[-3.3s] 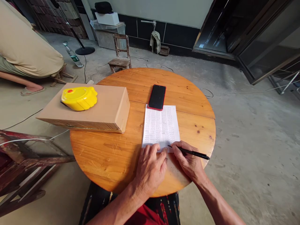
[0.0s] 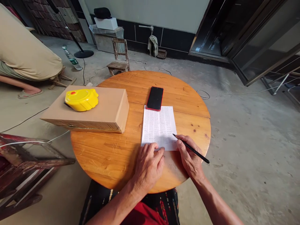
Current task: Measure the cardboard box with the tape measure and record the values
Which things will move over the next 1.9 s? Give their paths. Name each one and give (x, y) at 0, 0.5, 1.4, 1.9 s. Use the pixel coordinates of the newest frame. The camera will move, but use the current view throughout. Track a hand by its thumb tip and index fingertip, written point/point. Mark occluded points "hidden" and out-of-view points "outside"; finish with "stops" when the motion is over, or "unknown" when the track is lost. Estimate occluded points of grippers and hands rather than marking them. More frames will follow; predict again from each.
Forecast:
black pen: (191, 148) (173, 140) (169, 146) hidden
yellow tape measure: (82, 99) (82, 99) (82, 99) (87, 92)
left hand: (160, 156)/(165, 151) (159, 158)/(164, 154) (153, 159)/(153, 156) (158, 157)/(160, 153)
right hand: (179, 142)/(175, 139) (176, 134)/(168, 129) (105, 109)/(107, 97) (65, 99)/(84, 91)

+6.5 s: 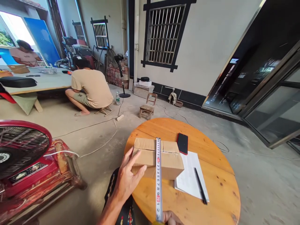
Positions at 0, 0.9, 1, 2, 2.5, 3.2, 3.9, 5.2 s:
black pen: (200, 186) (200, 186) (200, 186) (200, 186) (200, 186) (200, 186) (200, 186) (248, 216)
yellow tape measure: hidden hidden (196, 198) hidden hidden (169, 178) (150, 140) (150, 140)
brown cardboard box: (157, 158) (156, 159) (156, 158) (154, 158) (155, 150) stops
left hand: (142, 164)/(140, 152) (142, 166)/(130, 148) (139, 167)/(126, 151) (138, 168)/(136, 154) (134, 164)/(130, 150) (144, 170)/(145, 165) (144, 157)/(143, 149) (199, 206)/(201, 198)

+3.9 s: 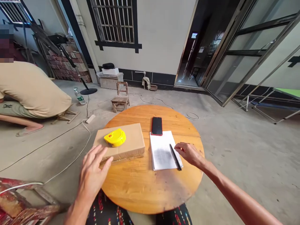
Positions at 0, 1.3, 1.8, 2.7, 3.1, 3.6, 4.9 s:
black pen: (175, 157) (207, 167) (195, 164) (190, 164) (192, 163) stops
left hand: (111, 157)/(109, 148) (175, 174)/(176, 167) (176, 171)/(177, 166) (173, 170)/(176, 164) (173, 170)/(176, 165) (173, 169)/(176, 165) (173, 168)/(175, 167)
right hand: (177, 148)/(175, 152) (195, 162)/(192, 162) (183, 160)/(180, 161) (178, 160)/(176, 163) (180, 160)/(178, 162) stops

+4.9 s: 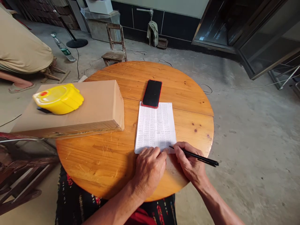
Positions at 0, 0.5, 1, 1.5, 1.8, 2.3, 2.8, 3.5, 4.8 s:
black pen: (194, 156) (193, 155) (192, 155) (193, 156) (194, 156) (194, 155) (197, 157) (195, 156) (201, 152)
left hand: (162, 154)/(167, 153) (162, 155)/(167, 152) (161, 155)/(168, 151) (162, 154)/(168, 151) (162, 154)/(168, 150) (162, 154)/(168, 150) (162, 155)/(168, 151) (162, 154)/(168, 150) (137, 159)/(143, 150)
right hand: (175, 147)/(173, 150) (176, 146)/(173, 149) (176, 146)/(173, 149) (177, 147)/(174, 150) (177, 146)/(174, 149) (177, 146)/(174, 149) (179, 146)/(176, 149) (177, 146)/(175, 149) (187, 142)/(183, 138)

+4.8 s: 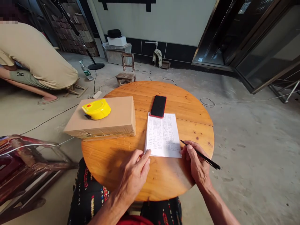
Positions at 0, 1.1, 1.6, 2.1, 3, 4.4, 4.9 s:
black pen: (200, 154) (170, 141) (174, 143) stops
left hand: (147, 159)/(151, 152) (144, 158)/(148, 160) (144, 159)/(150, 158) (160, 113)/(152, 103) (155, 107)/(146, 100) (151, 102)/(151, 99) (153, 103)/(153, 98)
right hand: (188, 146)/(185, 143) (176, 136)/(170, 131) (177, 120)/(172, 117) (168, 101)/(167, 101) (163, 106)/(165, 97) (166, 102)/(164, 98) (172, 100)/(165, 99)

